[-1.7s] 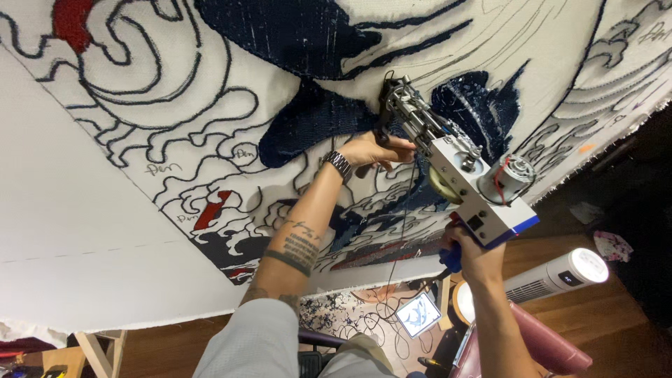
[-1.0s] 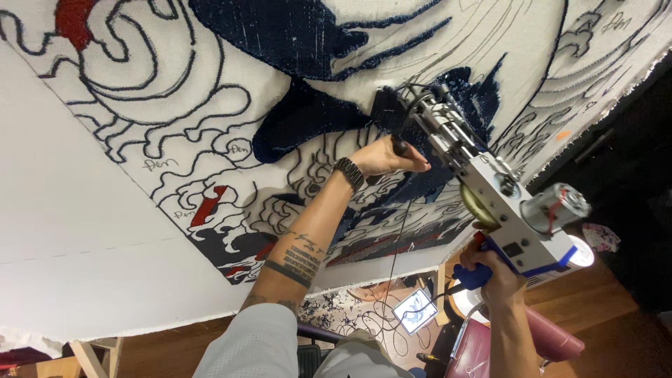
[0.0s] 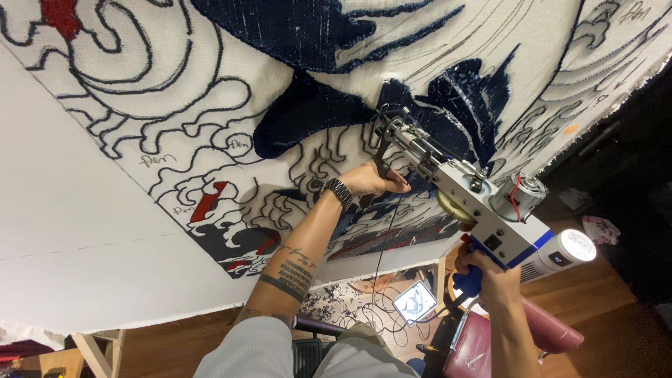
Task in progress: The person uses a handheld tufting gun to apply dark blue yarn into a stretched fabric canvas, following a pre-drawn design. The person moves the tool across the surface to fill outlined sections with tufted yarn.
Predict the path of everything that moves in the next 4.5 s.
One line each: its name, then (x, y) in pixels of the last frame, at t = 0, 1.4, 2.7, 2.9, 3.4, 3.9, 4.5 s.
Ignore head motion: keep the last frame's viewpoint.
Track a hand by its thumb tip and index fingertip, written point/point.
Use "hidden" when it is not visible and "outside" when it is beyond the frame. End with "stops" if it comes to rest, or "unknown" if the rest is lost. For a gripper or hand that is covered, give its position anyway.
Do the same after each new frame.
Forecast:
white and blue tufting gun: (469, 197) (431, 167) (450, 148) (453, 153) (479, 183) (510, 194) (478, 195)
left hand: (408, 191)/(407, 186) (391, 150)/(373, 157) (404, 131)/(396, 126) (402, 138)/(408, 126) (425, 162)/(422, 154) (442, 170)/(442, 166) (416, 187)/(415, 184)
right hand: (463, 254)/(462, 242) (423, 223)/(421, 216) (440, 208)/(442, 200) (447, 209)/(450, 199) (470, 247)/(476, 251) (498, 267)/(499, 245) (481, 264)/(485, 236)

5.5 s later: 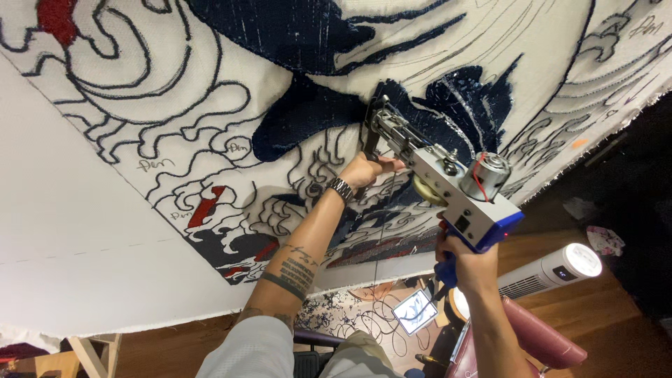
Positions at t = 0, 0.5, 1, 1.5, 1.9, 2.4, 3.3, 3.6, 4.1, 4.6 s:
white and blue tufting gun: (442, 178) (438, 171) (443, 161) (453, 154) (470, 164) (526, 200) (465, 201) (459, 196) (440, 176) (426, 172)
left hand: (401, 164)/(397, 165) (404, 156)/(398, 152) (408, 150)/(406, 144) (410, 142)/(407, 132) (420, 148)/(414, 142) (429, 175)/(446, 162) (405, 197)/(397, 199) (395, 196)/(388, 197) (403, 167)/(400, 161) (391, 157)/(392, 150)
right hand: (440, 243)/(443, 227) (437, 233)/(440, 218) (441, 224)/(443, 209) (450, 217)/(451, 204) (462, 230)/(467, 222) (516, 281)/(517, 254) (469, 269)/(471, 241) (464, 265)/(466, 236) (441, 238)/(447, 222) (432, 228)/(440, 219)

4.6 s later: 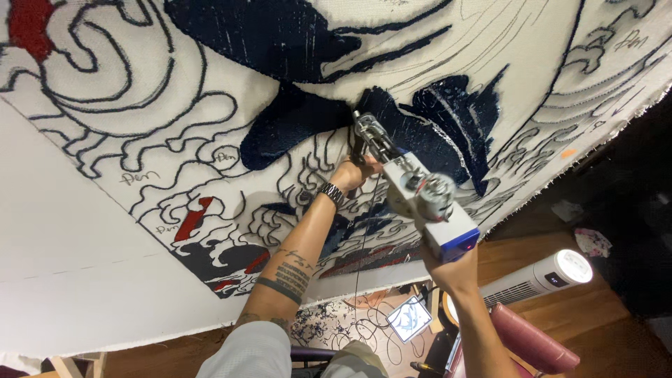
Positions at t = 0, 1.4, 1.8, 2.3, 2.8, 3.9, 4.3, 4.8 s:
white and blue tufting gun: (414, 184) (424, 184) (428, 177) (431, 171) (440, 162) (498, 219) (477, 222) (453, 213)
left hand: (379, 168)/(380, 162) (384, 166)/(378, 163) (382, 162)/(378, 160) (384, 153)/(379, 151) (399, 150)/(391, 144) (422, 192)/(423, 183) (409, 206)/(409, 199) (402, 204)/(397, 198)
right hand: (420, 242)/(428, 233) (422, 250)/(418, 235) (424, 246)/(421, 236) (426, 236)/(427, 231) (435, 231)/(436, 223) (496, 300)/(495, 298) (481, 301)/(480, 292) (452, 285)/(453, 271)

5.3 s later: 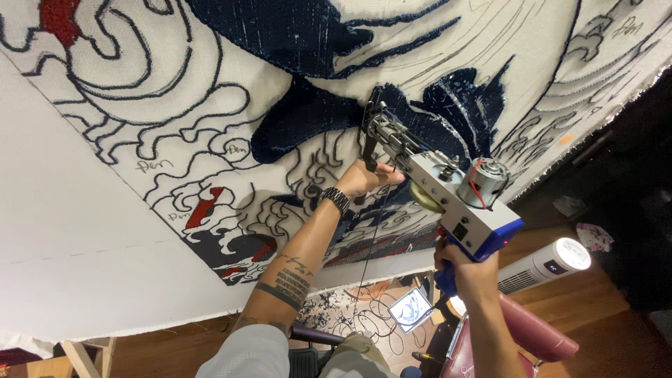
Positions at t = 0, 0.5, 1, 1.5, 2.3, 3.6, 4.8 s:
white and blue tufting gun: (440, 183) (423, 166) (430, 164) (435, 154) (460, 155) (467, 195) (429, 175)
left hand: (401, 178)/(397, 172) (386, 151)/(385, 148) (393, 147)/(387, 141) (395, 143)/(393, 136) (408, 145)/(411, 136) (408, 187)/(399, 192) (391, 161)/(387, 155)
right hand: (437, 250)/(442, 239) (422, 227)/(421, 220) (425, 220)/(424, 206) (430, 214)/(433, 203) (456, 216)/(464, 204) (477, 264)/(477, 233) (434, 236)/(433, 225)

